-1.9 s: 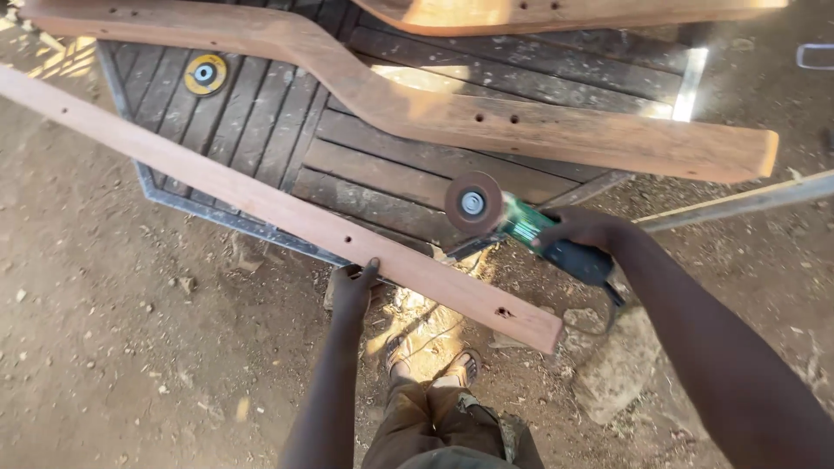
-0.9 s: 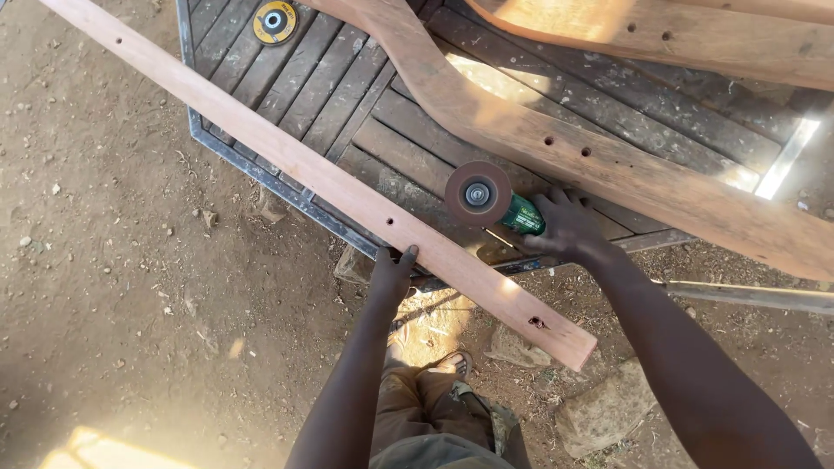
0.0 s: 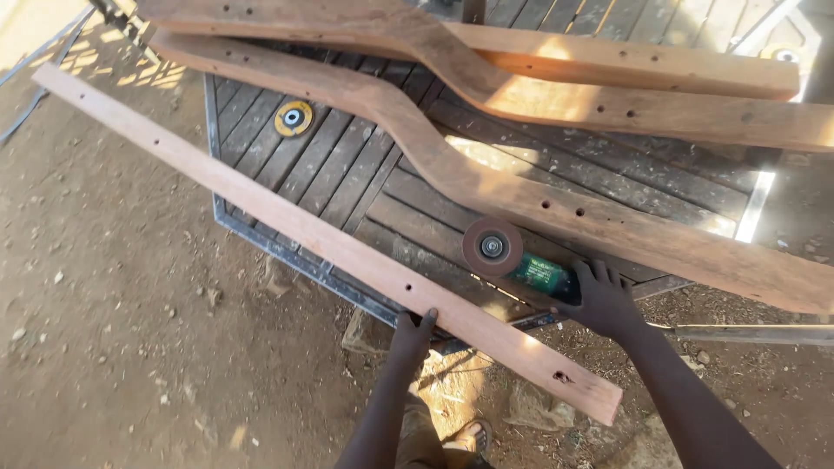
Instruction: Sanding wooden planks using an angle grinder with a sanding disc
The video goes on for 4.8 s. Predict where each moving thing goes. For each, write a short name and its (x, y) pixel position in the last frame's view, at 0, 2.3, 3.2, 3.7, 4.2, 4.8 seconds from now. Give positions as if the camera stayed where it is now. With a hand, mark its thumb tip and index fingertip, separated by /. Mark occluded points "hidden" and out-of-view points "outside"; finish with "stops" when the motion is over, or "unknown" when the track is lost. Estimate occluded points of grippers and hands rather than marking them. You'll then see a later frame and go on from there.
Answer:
green angle grinder with sanding disc: (537, 271) (546, 288) (546, 288) (538, 289) (527, 419) (511, 437)
straight pinkish wooden plank: (313, 234) (460, 9) outside outside outside hidden
curved wooden plank with drilled holes: (446, 169) (446, 169) (446, 169) (434, 161) (415, 222) (424, 231)
left hand: (435, 307)/(420, 314) outside (389, 104)/(379, 56) (373, 112)/(399, 86) (357, 172)/(393, 144) (321, 190)/(345, 154)
right hand: (551, 306)/(573, 263) (722, 141)/(768, 138) (544, 308)/(575, 262) (527, 307)/(542, 279) (493, 425)/(532, 411) (473, 441)/(489, 448)

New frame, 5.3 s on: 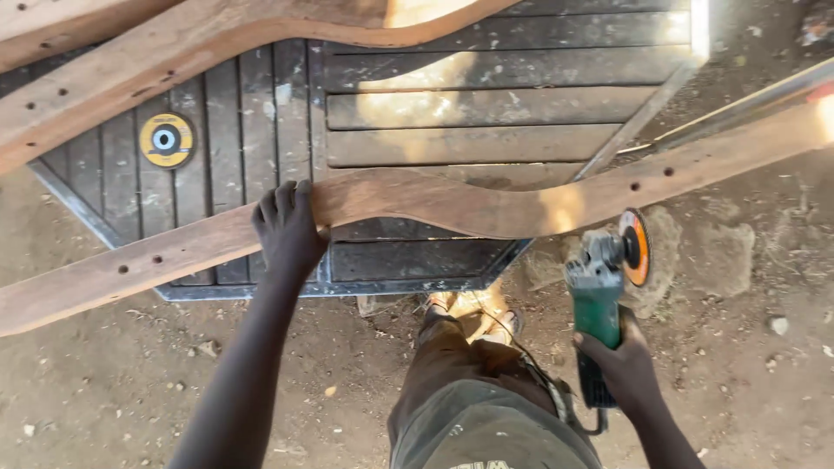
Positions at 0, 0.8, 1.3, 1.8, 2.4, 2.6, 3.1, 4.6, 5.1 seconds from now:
green angle grinder with sanding disc: (597, 310) (490, 273) (331, 271) (244, 277) (220, 314) (184, 324) (112, 336) (192, 319) outside
curved wooden plank with drilled holes: (437, 202) (428, 206) (428, 206) (428, 206) (428, 206) (428, 206) (428, 206) (183, 268) (210, 266)
left hand: (335, 231)/(312, 183) (530, 384)/(494, 346) (324, 380)/(313, 330) (183, 395)/(216, 336) (194, 445)/(226, 387) (170, 449)/(204, 389) outside/(21, 320) outside/(27, 282) (4, 289)/(47, 277)
right hand: (578, 335)/(595, 322) (463, 302)/(484, 277) (324, 269)/(315, 273) (231, 276)/(228, 271) (190, 325)/(208, 315) (138, 352)/(170, 334) (61, 372)/(102, 341) (139, 337)/(185, 329) outside

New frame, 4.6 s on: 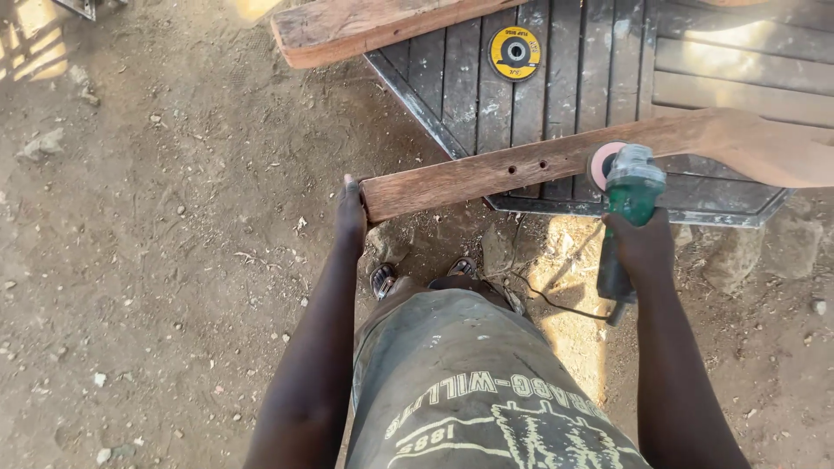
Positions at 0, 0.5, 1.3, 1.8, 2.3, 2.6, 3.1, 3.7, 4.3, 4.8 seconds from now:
green angle grinder with sanding disc: (629, 211) (433, 215) (445, 201) (434, 207) (500, 218) (421, 237) (611, 212) (590, 187) (619, 179) (780, 175)
curved wooden plank with drilled holes: (743, 143) (743, 148) (720, 139) (689, 135) (682, 131) (679, 127) (708, 123) (766, 126) (790, 131) (810, 140)
left hand: (348, 177)/(371, 176) (326, 183)/(370, 176) (326, 180)/(370, 175) (327, 180)/(370, 175) (331, 174)/(372, 176) (321, 173)/(371, 175) (398, 176)/(375, 172) (432, 215)/(416, 166) (493, 186)/(479, 145) (508, 179)/(483, 142)
right hand: (601, 219)/(637, 216) (423, 244)/(456, 211) (431, 229)/(464, 204) (418, 230)/(454, 201) (472, 235)/(513, 215) (409, 262)/(445, 225) (582, 222)/(613, 223) (570, 207)/(606, 193) (612, 198)/(638, 180) (749, 180)/(782, 186)

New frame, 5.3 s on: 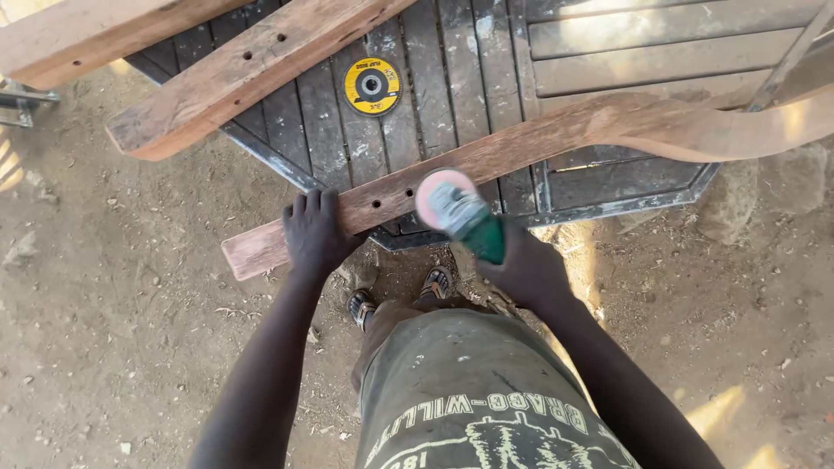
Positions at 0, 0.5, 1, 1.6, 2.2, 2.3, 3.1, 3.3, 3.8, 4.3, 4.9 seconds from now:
green angle grinder with sanding disc: (480, 234) (596, 161) (327, 244) (419, 235) (262, 282) (244, 279) (312, 268) (459, 230) (420, 220) (626, 187) (516, 153)
curved wooden plank with drilled holes: (658, 126) (661, 135) (623, 143) (577, 166) (517, 167) (525, 164) (565, 161) (591, 145) (624, 128) (582, 145) (590, 143)
left hand: (365, 238)/(335, 194) (351, 221)/(325, 192) (218, 255)/(226, 243) (193, 261)/(228, 244) (181, 261)/(237, 238) (182, 260)/(238, 238) (198, 253)/(234, 245) (238, 245)/(216, 234) (352, 239)/(341, 194) (271, 248)/(259, 198) (393, 133)/(379, 151)
right hand: (476, 261)/(503, 223) (569, 178)/(610, 168) (327, 277)/(351, 230) (387, 257)/(438, 232) (241, 312)/(283, 275) (227, 314)/(270, 272) (293, 295)/(341, 257) (428, 249)/(478, 235) (396, 242)/(442, 211) (597, 203)/(639, 201) (503, 172)/(541, 150)

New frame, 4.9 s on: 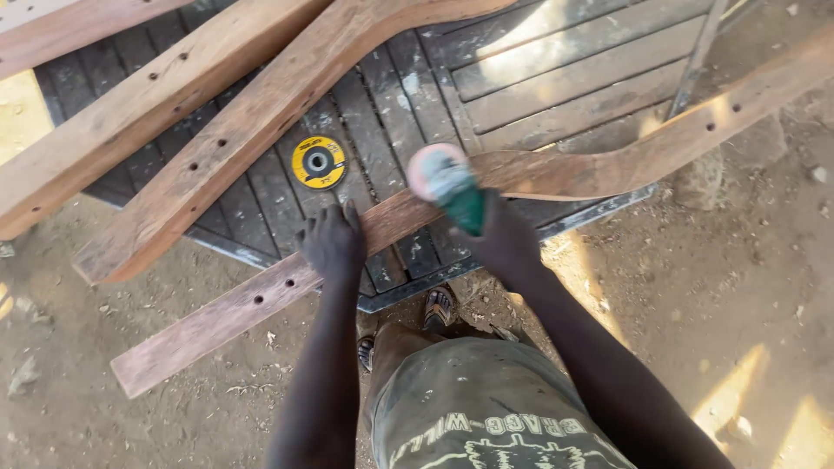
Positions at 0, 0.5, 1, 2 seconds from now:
green angle grinder with sanding disc: (461, 206) (653, 208) (490, 228) (541, 239)
left hand: (347, 205)/(339, 222) (342, 215)/(334, 227) (338, 218)/(331, 231) (311, 229)/(304, 239)
right hand: (451, 228)/(486, 195) (626, 220)/(665, 216) (486, 248)/(518, 215) (531, 258)/(565, 237)

